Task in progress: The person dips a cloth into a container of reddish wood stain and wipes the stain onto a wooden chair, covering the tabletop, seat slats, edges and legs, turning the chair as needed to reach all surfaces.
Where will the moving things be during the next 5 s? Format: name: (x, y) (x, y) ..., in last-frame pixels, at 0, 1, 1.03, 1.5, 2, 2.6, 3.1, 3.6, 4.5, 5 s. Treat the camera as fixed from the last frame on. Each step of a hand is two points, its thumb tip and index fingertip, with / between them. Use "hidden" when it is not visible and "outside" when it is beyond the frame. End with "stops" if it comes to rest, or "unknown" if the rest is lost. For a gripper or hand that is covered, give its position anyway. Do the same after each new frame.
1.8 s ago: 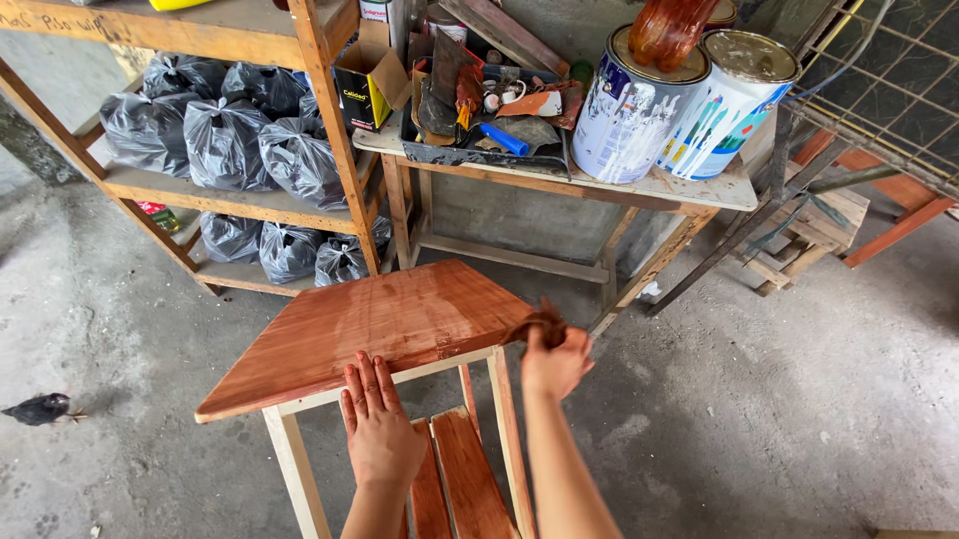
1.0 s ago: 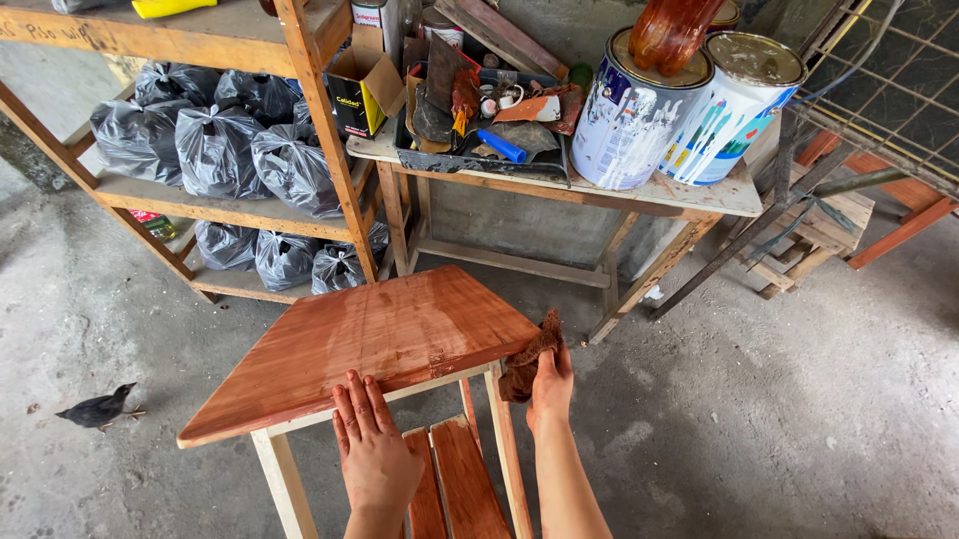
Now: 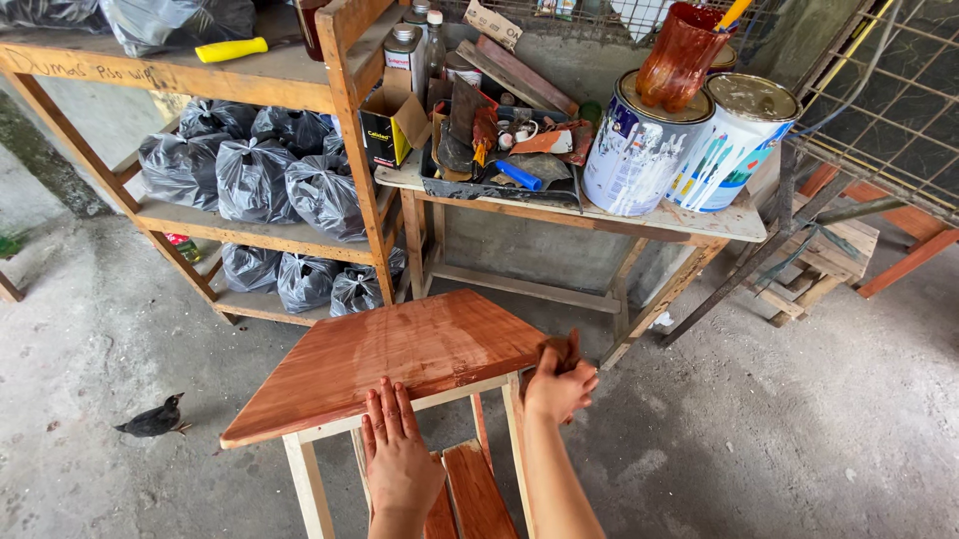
brown stain-soaked cloth: (554, 362) (560, 361) (551, 358) (463, 372) (250, 434) (305, 425) (508, 367) (488, 373) (363, 415) (516, 373)
left hand: (431, 450)/(392, 385) (407, 469)/(381, 397) (406, 470)/(380, 397) (299, 488)/(225, 437) outside/(124, 499) (288, 487)/(212, 441) (355, 429)/(282, 390) (326, 471)/(262, 432) (296, 521)/(243, 473) (328, 487)/(270, 444)
right hand: (550, 341)/(576, 357) (542, 356)/(568, 347) (536, 356)/(561, 346) (431, 376)/(451, 361) (187, 478)/(197, 453) (309, 452)/(294, 449) (525, 392)/(511, 372) (478, 406)/(466, 393) (381, 440)/(360, 430) (535, 397)/(524, 375)

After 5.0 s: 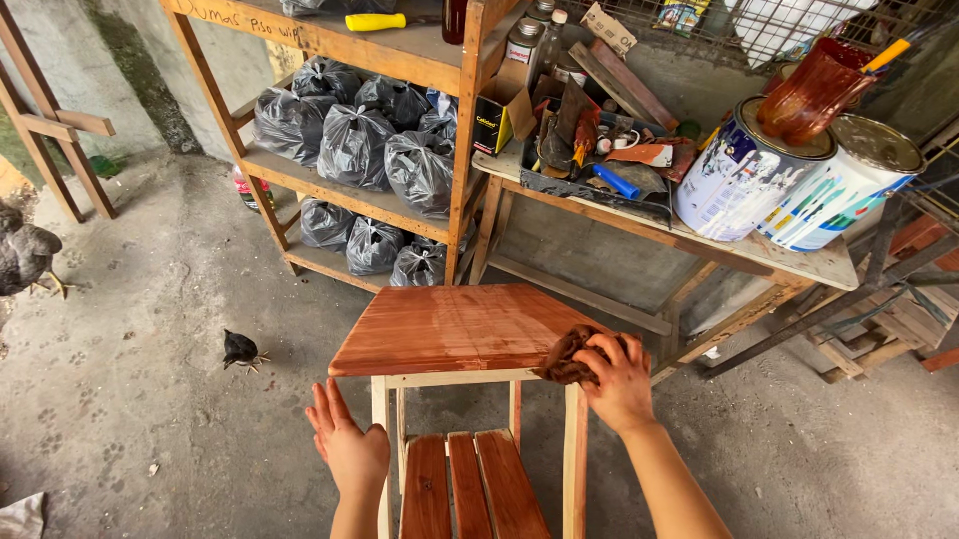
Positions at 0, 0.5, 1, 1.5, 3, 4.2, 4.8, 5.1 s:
brown stain-soaked cloth: (571, 355) (391, 356) (410, 372) (583, 372) (529, 396) (506, 400) (554, 388) (553, 482)
left hand: (371, 426)/(324, 371) (344, 451)/(301, 393) (373, 440)/(328, 383) (474, 444)/(440, 383) (379, 480)/(346, 425) (368, 505)/(329, 448) (462, 491)/(431, 434) (446, 536)/(413, 480)
right hand: (586, 383)/(579, 358) (373, 392)/(360, 370) (423, 396)/(401, 390) (584, 394)/(588, 372) (539, 403)/(541, 370) (519, 411)/(524, 378) (548, 386)/(581, 370) (550, 491)/(574, 474)

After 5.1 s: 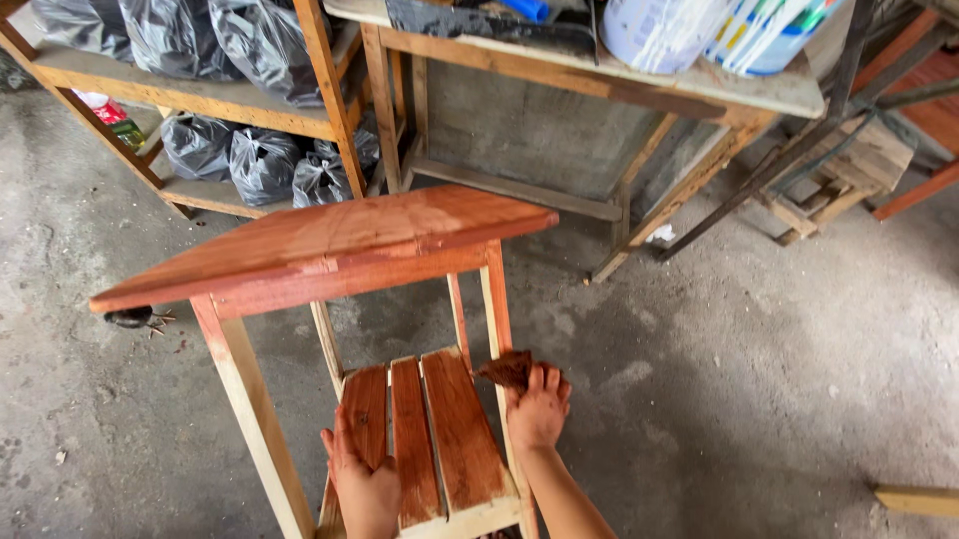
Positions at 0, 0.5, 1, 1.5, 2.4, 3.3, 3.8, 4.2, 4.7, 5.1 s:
brown stain-soaked cloth: (509, 370) (531, 357) (487, 301) (527, 477) (508, 263) outside (538, 443) (557, 531) outside outside
left hand: (387, 452)/(334, 398) (369, 501)/(318, 442) (363, 490)/(316, 437) (387, 522)/(341, 470) (403, 463)/(357, 418) outside outside outside outside outside
right hand: (506, 380)/(532, 357) (553, 349)/(551, 307) (486, 318)/(495, 287) (536, 466)/(542, 434) (507, 265)/(535, 254) (555, 517)/(563, 505) (531, 451)/(553, 425) (543, 525)/(564, 504) outside/(513, 537) outside

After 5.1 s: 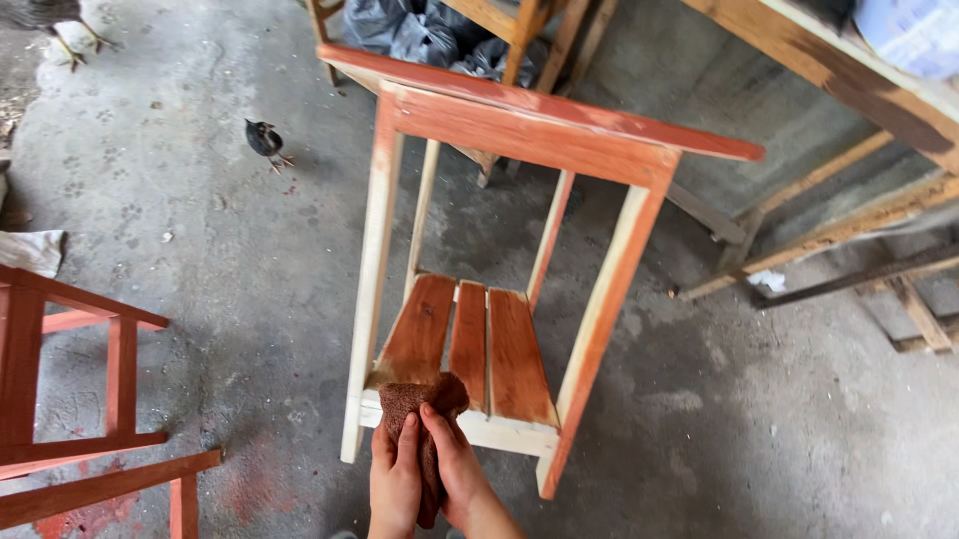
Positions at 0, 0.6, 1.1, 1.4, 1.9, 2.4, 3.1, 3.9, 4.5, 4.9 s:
brown stain-soaked cloth: (424, 419) (368, 167) (353, 297) (377, 204) (372, 216) (361, 337) (369, 252) (367, 228) (357, 412) (329, 455)
left hand: (407, 417)/(411, 401) (112, 403)/(88, 374) (185, 353)/(177, 320) (226, 315)/(216, 282) (258, 300)/(235, 256) (285, 283)/(269, 240) (296, 291)/(287, 251) (327, 301)/(314, 267) (328, 394)/(313, 364) (285, 420)/(274, 387)
right hand: (432, 411)/(419, 404) (367, 207)/(372, 158) (355, 323)/(346, 279) (368, 239)/(360, 194) (380, 244)/(365, 196) (336, 349)/(326, 328) (346, 265)/(341, 250) (342, 250)/(335, 235) (311, 413)/(327, 391) (304, 462)/(300, 447)

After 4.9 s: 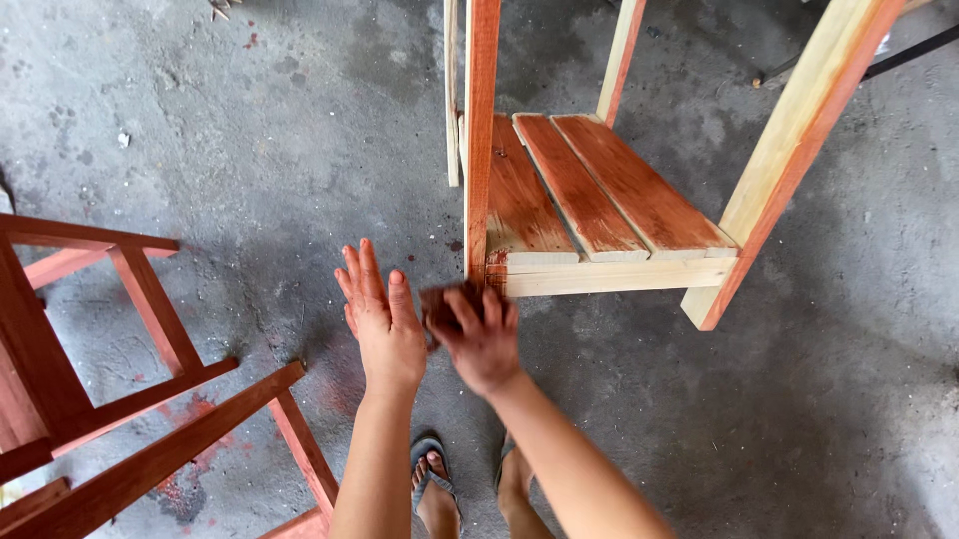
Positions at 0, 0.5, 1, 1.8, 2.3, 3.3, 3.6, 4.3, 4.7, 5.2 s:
brown stain-soaked cloth: (454, 308) (462, 320) outside (574, 285) (700, 276) (676, 262) (535, 280) (721, 270) (532, 279) (711, 260)
left hand: (398, 274)/(363, 241) (392, 270)/(360, 238) (387, 221)/(350, 186) (442, 266)/(415, 236) (468, 265)/(442, 240) (503, 269)/(441, 243) (483, 267)/(438, 240) (485, 270)/(438, 247) (465, 280)/(433, 254) (523, 291)/(470, 258)
right hand: (425, 322)/(418, 307) (442, 338)/(430, 325) (446, 0)/outside (580, 311)/(556, 293) (670, 273)/(681, 284) (649, 262)/(668, 265) (482, 316)/(485, 293) (660, 288)/(679, 275) (514, 343)/(503, 318) (665, 276)/(689, 265)

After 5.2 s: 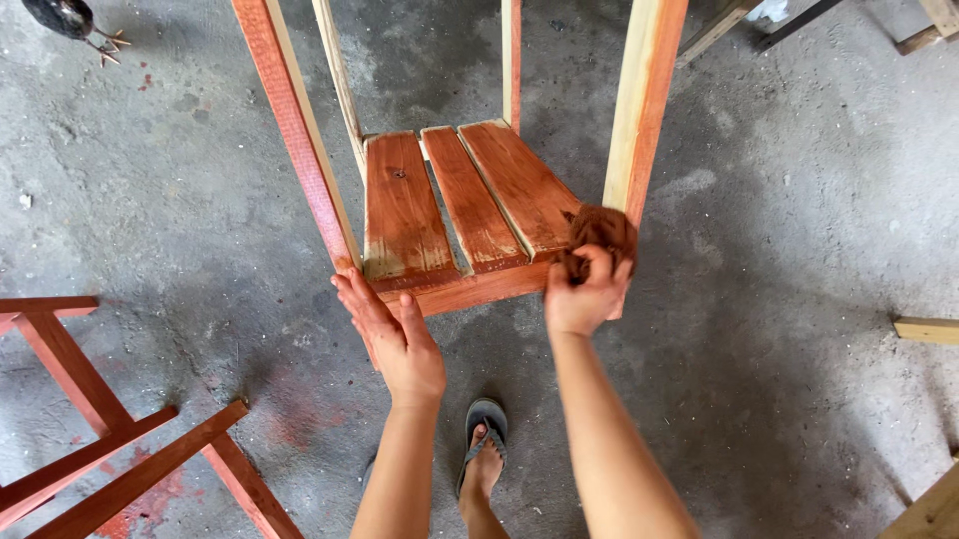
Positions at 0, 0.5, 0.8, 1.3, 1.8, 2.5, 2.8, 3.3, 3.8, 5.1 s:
brown stain-soaked cloth: (598, 240) (508, 319) (575, 305) (608, 260) (537, 287) (560, 270) (572, 315) (595, 329) (463, 295) (412, 303)
left hand: (403, 296)/(350, 270) (469, 300)/(474, 282) (569, 284)/(561, 283) (463, 258)/(439, 244) (429, 276)/(402, 261) (464, 293)/(440, 253) (464, 297)/(442, 254) (467, 290)/(446, 251) (349, 316)/(307, 296) (374, 304)/(345, 273)
right hand: (560, 260)/(577, 247) (509, 356)/(529, 282) (584, 319)/(587, 272) (587, 262)/(628, 240) (509, 306)/(543, 273) (545, 289)/(565, 268) (558, 321)/(576, 300) (587, 315)/(609, 304) (436, 303)/(455, 287) (390, 309)/(407, 297)

